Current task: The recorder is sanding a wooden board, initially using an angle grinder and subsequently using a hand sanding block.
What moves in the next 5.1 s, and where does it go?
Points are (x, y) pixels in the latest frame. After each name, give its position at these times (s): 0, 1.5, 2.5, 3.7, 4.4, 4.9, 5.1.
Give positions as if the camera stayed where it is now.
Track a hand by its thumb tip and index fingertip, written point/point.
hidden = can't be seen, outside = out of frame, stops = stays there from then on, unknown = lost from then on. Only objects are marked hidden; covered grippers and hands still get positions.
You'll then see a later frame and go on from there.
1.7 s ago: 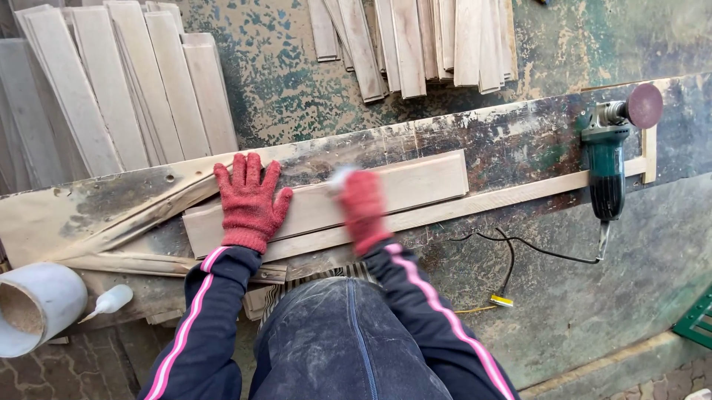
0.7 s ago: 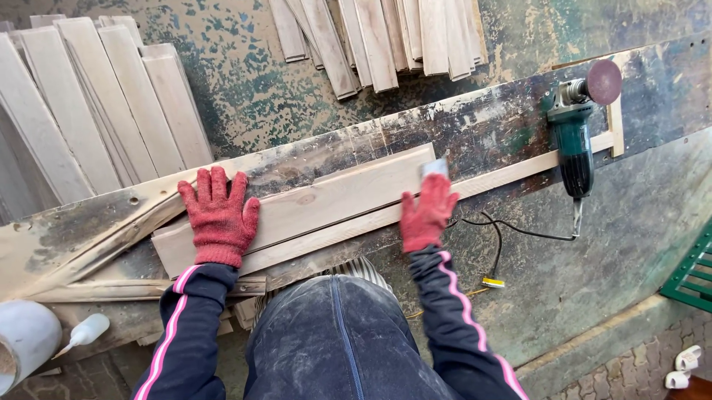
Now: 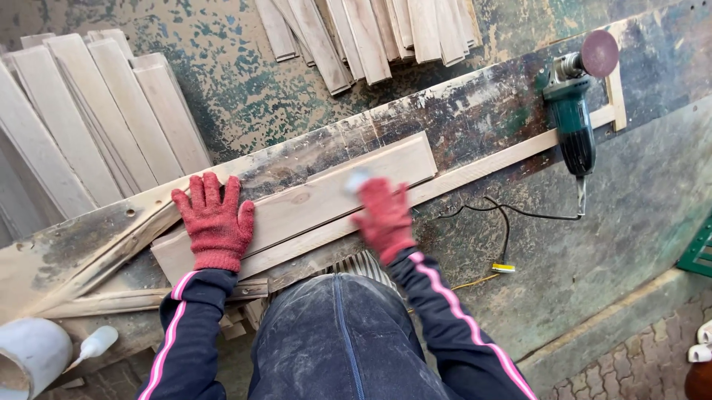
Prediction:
small gray-white sanding pad: (358, 182) (384, 187) (424, 180) (426, 170) (338, 215) (184, 258) (308, 220)
pale wooden board: (298, 208) (294, 207) (294, 210) (293, 208) (288, 223) (268, 238) (259, 239)
left hand: (251, 203)/(234, 181) (250, 202)/(234, 179) (249, 206)/(232, 184) (249, 201)/(233, 177) (230, 274)/(201, 262) (217, 285)/(190, 272) (205, 292)/(187, 272)
right hand: (350, 216)/(362, 183) (383, 197)/(388, 185) (412, 183)/(421, 189) (409, 183)/(413, 172) (337, 228)/(333, 216) (222, 301)/(196, 260) (323, 264)/(306, 227)

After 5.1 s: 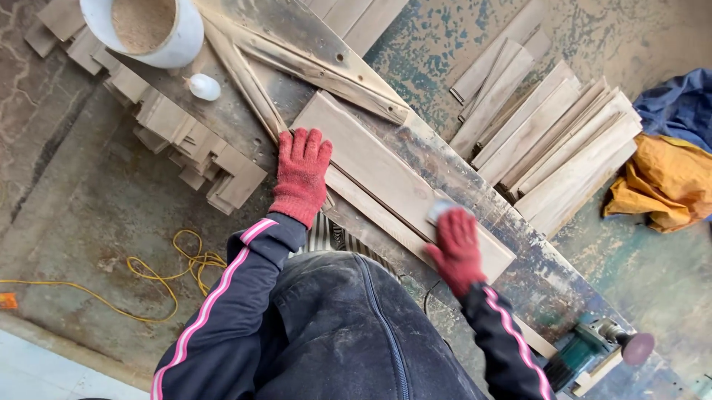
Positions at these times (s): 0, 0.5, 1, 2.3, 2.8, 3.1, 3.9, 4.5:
small gray-white sanding pad: (444, 213) (364, 178) (357, 163) (375, 171) (379, 169) (465, 240) (457, 200) (519, 255)
pale wooden board: (402, 186) (404, 191) (405, 188) (425, 199) (422, 196) (426, 199) (422, 199) (423, 193)
left hand: (319, 171)/(327, 145) (314, 170)/(327, 146) (318, 163)/(329, 144) (314, 170)/(336, 152) stops
right hand: (416, 249)/(434, 215) (345, 222)/(358, 183) (331, 204)/(349, 169) (342, 195)/(361, 172) (345, 193)/(363, 171) (430, 240)/(453, 228) (423, 200)/(448, 194) (483, 240)/(508, 240)

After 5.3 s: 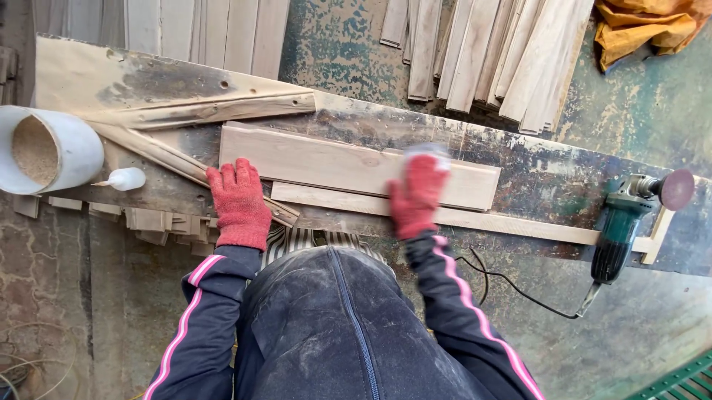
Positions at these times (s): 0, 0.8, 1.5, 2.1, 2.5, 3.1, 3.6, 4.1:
small gray-white sanding pad: (427, 158) (370, 167) (474, 193) (466, 199) (300, 162) (331, 168) (207, 148) (361, 183)
pale wooden board: (358, 167) (354, 173) (351, 170) (360, 167) (356, 175) (356, 175) (356, 175) (391, 180)
left hand: (257, 199)/(249, 167) (340, 198)/(330, 170) (338, 197)/(331, 168) (325, 194)/(314, 168) (224, 183)/(207, 166) (212, 183)/(196, 167) (216, 181)/(201, 163) (236, 179)/(235, 166)
right hand: (392, 179)/(414, 155) (355, 200)/(364, 175) (441, 212)/(456, 194) (438, 220)/(451, 200) (282, 216)/(285, 183) (309, 205)/(315, 179) (196, 209)/(200, 174) (332, 213)/(340, 190)

